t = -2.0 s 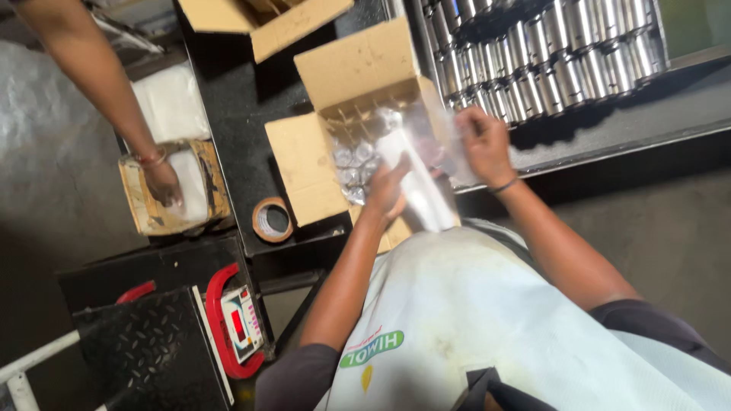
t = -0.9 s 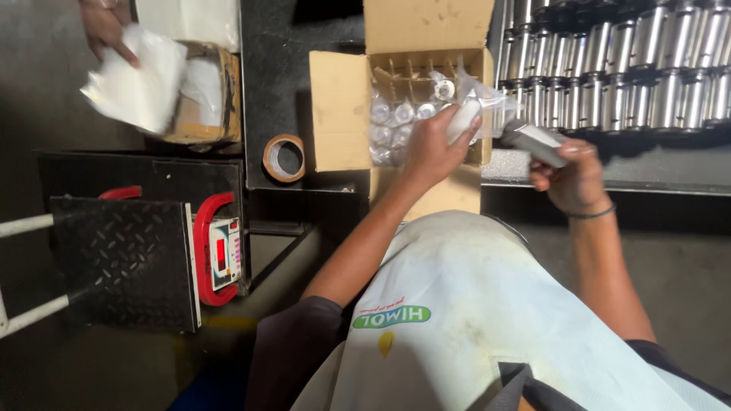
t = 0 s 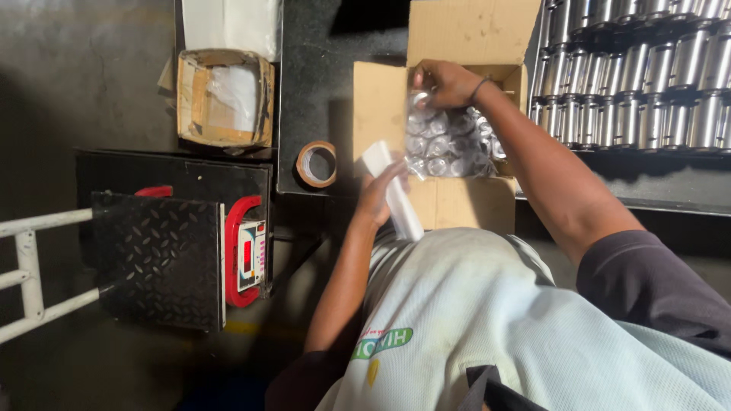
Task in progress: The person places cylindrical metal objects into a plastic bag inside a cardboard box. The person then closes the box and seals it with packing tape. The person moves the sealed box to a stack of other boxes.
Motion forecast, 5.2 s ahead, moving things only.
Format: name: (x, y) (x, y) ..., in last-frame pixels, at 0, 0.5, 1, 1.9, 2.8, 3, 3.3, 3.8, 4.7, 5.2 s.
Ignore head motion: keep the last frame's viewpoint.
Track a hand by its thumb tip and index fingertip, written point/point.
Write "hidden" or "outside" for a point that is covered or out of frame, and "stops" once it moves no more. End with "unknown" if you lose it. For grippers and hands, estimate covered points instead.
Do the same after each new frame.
folded bundle of plastic bags: (393, 192) (435, 175) (448, 133) (404, 183) (423, 182) (463, 170) (434, 132) (484, 146) (366, 160) (459, 155)
steel cylinder: hidden hidden hidden (465, 165) (420, 73) stops
steel cylinder: hidden hidden hidden hidden hidden hidden (638, 121) (565, 127) (436, 136) hidden
small clear plastic bag: hidden (462, 142) (478, 138) (447, 160) (420, 73) stops
small clear plastic bag: hidden hidden hidden hidden (484, 167) (483, 158) (468, 134) (456, 119) (399, 123) (429, 136)
left hand: (401, 161)/(403, 158) (433, 149)/(439, 137) (462, 147)/(458, 133) (410, 146)/(416, 146) (450, 143)/(453, 139) (486, 159)/(479, 150) (450, 140)/(442, 130) (504, 158)/(503, 145) (383, 127)/(377, 130) (466, 154)/(466, 140)
right hand: (414, 109)/(411, 91) (474, 130)/(473, 137) (565, 150)/(591, 126) (466, 182)/(462, 161) (481, 147)/(487, 146) (482, 185)/(487, 146) (586, 139)/(618, 130) (504, 168)/(511, 139) (457, 142)/(457, 154) (480, 151)/(477, 127)

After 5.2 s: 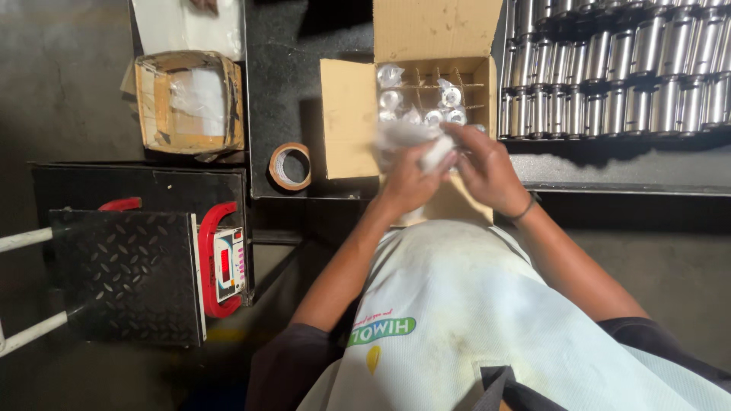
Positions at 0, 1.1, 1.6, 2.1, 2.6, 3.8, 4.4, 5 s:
folded bundle of plastic bags: (434, 156) (383, 171) (435, 133) (413, 126) (453, 140) (448, 127) (415, 118) (380, 167)
steel cylinder: hidden hidden hidden hidden (471, 126) (406, 68) stops
steel cylinder: hidden hidden hidden hidden hidden hidden (551, 72) (473, 100)
small clear plastic bag: (402, 139) (411, 98) (411, 98) (411, 98) hidden hidden hidden hidden
small clear plastic bag: hidden hidden (477, 173) (444, 135) (428, 127) (406, 70) stops
small clear plastic bag: hidden hidden hidden hidden hidden (467, 143) (446, 119) (455, 76)
left hand: (440, 155)/(440, 140) (382, 148)/(393, 138) (449, 147)/(440, 146) (430, 128)/(421, 124) (460, 148)/(459, 140) (464, 139)/(461, 135) (440, 115)/(429, 117) (390, 132)/(393, 130)
right hand: (454, 152)/(450, 128) (405, 126)/(409, 113) (475, 159)/(481, 154) (647, 67)/(683, 49) (458, 142)/(453, 124) (461, 159)/(468, 120) (561, 86)/(555, 96) (459, 114)/(472, 88)

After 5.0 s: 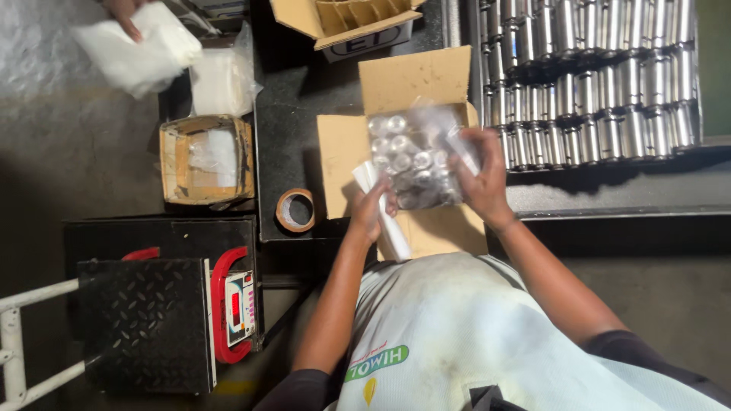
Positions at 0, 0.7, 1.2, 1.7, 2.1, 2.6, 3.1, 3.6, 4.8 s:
folded bundle of plastic bags: (383, 211) (403, 204) (404, 171) (427, 158) (445, 185) (376, 219) (371, 225) (381, 188) (451, 207)
large clear packet of white bags: (223, 78) (223, 78) (223, 78) (223, 78) (223, 78) (223, 78) (223, 78) (223, 78) (141, 69)
steel cylinder: (459, 146) (415, 121) stops
steel cylinder: hidden hidden hidden (486, 175) (455, 179) (444, 140) (434, 128) (435, 141) (435, 141)
small clear plastic bag: (440, 128) (415, 119) (415, 119) (415, 119) (415, 119) hidden hidden hidden hidden
small clear plastic bag: hidden (442, 179) (436, 181) (454, 145) (417, 182) (435, 132) (433, 131) (436, 140) (436, 140)
left hand: (389, 179)/(392, 177) (409, 170)/(420, 168) (418, 181)/(410, 172) (439, 163)/(431, 158) (451, 193)/(453, 185) (386, 191)/(389, 194) (383, 194)/(378, 198) (377, 171)/(370, 162) (79, 59)/(92, 66)
right hand: (449, 159)/(458, 136) (449, 158)/(448, 167) (521, 137)/(552, 112) (510, 164)/(496, 178) (455, 187)/(446, 171) (441, 135)/(450, 119) (420, 151)/(424, 136) (403, 208)/(399, 201) (462, 220)/(460, 205)

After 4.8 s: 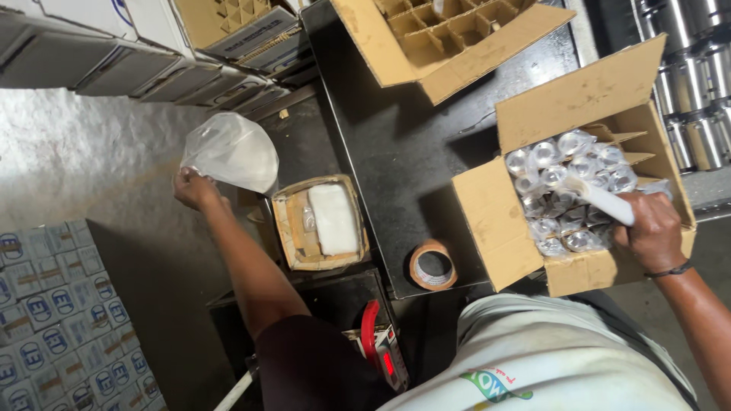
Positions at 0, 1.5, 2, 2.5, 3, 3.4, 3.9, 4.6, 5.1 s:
folded bundle of plastic bags: (605, 203) (596, 203) (572, 204) (573, 195) (627, 198) (537, 246) (553, 224) (573, 185) (671, 201)
large clear packet of white bags: (232, 154) (296, 155) stops
steel cylinder: hidden hidden hidden outside (658, 192) (708, 165) (604, 134) stops
steel cylinder: hidden hidden hidden hidden hidden hidden hidden outside (674, 191)
small clear plastic bag: hidden hidden (693, 205) (619, 187) (621, 183) (673, 159) (600, 133) stops
left hand: (180, 165)/(191, 167) (611, 182)/(611, 168) (603, 165)/(584, 163) (607, 194)/(585, 195) (644, 198)/(630, 181) (536, 201)/(532, 199) (550, 205)/(543, 187) (608, 189)/(582, 184) (678, 193)/(656, 182)
right hand: (624, 216)/(620, 199) (623, 228)/(626, 209) (714, 172)/(700, 182) (698, 94)/outside (668, 199)/(657, 175) (664, 169)/(668, 151) (593, 190)/(604, 174) outside (680, 198)/(678, 173)

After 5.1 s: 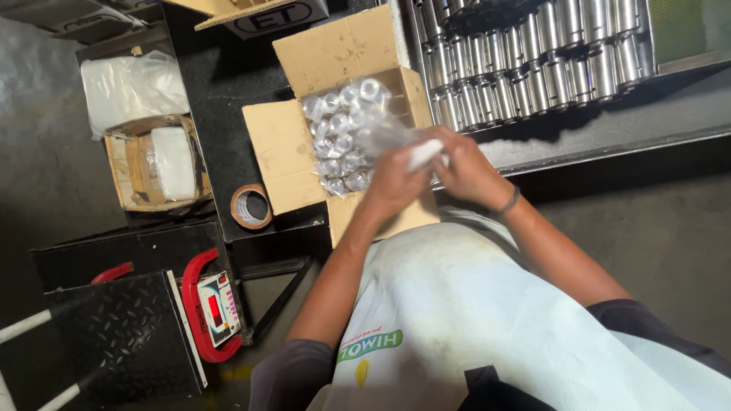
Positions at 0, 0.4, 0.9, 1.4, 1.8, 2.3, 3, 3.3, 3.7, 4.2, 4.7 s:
folded bundle of plastic bags: (423, 155) (365, 188) (388, 150) (390, 173) (408, 156) (380, 151) (416, 176) (350, 196) (362, 199) (374, 179) (360, 141)
steel cylinder: (432, 151) (435, 142) (412, 146) stops
steel cylinder: hidden hidden hidden hidden hidden (576, 78) (438, 167) (410, 163) (408, 107) (406, 115) (403, 126)
small clear plastic bag: (386, 137) (425, 140) (421, 161) hidden hidden hidden hidden hidden hidden hidden hidden
small clear plastic bag: hidden hidden hidden hidden hidden (408, 144) (395, 154) (401, 149) (406, 107) (405, 116) (403, 127)
small clear plastic bag: hidden hidden hidden hidden hidden hidden hidden hidden hidden (408, 151) (390, 150)
left hand: (422, 147)/(417, 141) (403, 163)/(392, 164) (404, 175)/(393, 155) (370, 152)/(378, 138) (423, 152)/(420, 149) (392, 157)/(382, 145) (418, 178)/(417, 162) (358, 161)/(361, 163) (360, 173)/(364, 164) (377, 146)/(378, 135) (379, 146)/(369, 143)
right hand: (427, 153)/(429, 134) (447, 141)/(434, 141) (413, 186)/(414, 173) (397, 157)/(407, 148) (428, 162)/(420, 133) (536, 108)/(566, 99) (431, 163)/(423, 143) (418, 155)/(407, 147) (418, 118)/(412, 105) (412, 122)/(411, 128) (493, 120)/(522, 95)

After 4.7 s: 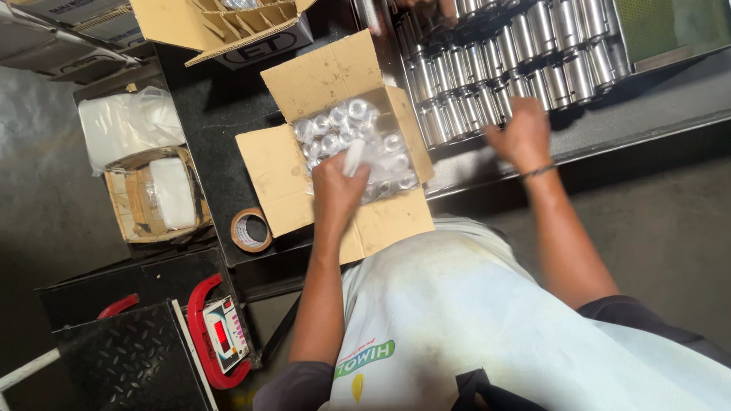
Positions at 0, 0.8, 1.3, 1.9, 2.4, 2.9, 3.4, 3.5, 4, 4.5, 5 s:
cardboard box with dividers: (354, 150) (354, 150) (354, 150) (354, 150) (354, 150) (354, 150) (354, 150) (354, 150) (353, 150) (359, 175) (347, 208)
folded bundle of plastic bags: (353, 159) (359, 194) (362, 211) (358, 161) (356, 163) (386, 169) (332, 227) (324, 232) (325, 249) (318, 228) (281, 232)
steel cylinder: (521, 94) (403, 177) (388, 108) (380, 132) (380, 132) (380, 132) (380, 132) (380, 132) (380, 132) (380, 132) hidden
steel cylinder: hidden hidden hidden hidden (592, 19) (380, 173) (332, 124) (314, 135) (314, 135) (314, 135) hidden
small clear plastic bag: (383, 166) (390, 171) (391, 108) hidden hidden (387, 122) hidden hidden hidden hidden hidden
small clear plastic bag: hidden hidden hidden (385, 170) (388, 174) (369, 175) (320, 116) (314, 135) (314, 135) (314, 135) hidden
left hand: (371, 162)/(362, 160) (356, 155)/(361, 158) (361, 181)/(362, 176) (382, 156)/(374, 149) (372, 159)/(363, 164) (401, 162)/(398, 147) (336, 193)/(342, 197) (333, 206)/(336, 210) (346, 241)/(329, 230) (338, 229)/(339, 228) (317, 217)/(246, 199)
right hand: (480, 128)/(506, 101) (401, 157)/(395, 146) (400, 113)/(398, 101) (429, 151)/(430, 133) (546, 45)/(572, 39) (410, 155)/(403, 139) (394, 106)/(395, 81) (397, 78)/(398, 73) (388, 118)/(388, 103) (421, 208)/(416, 209) (357, 162)/(357, 138)

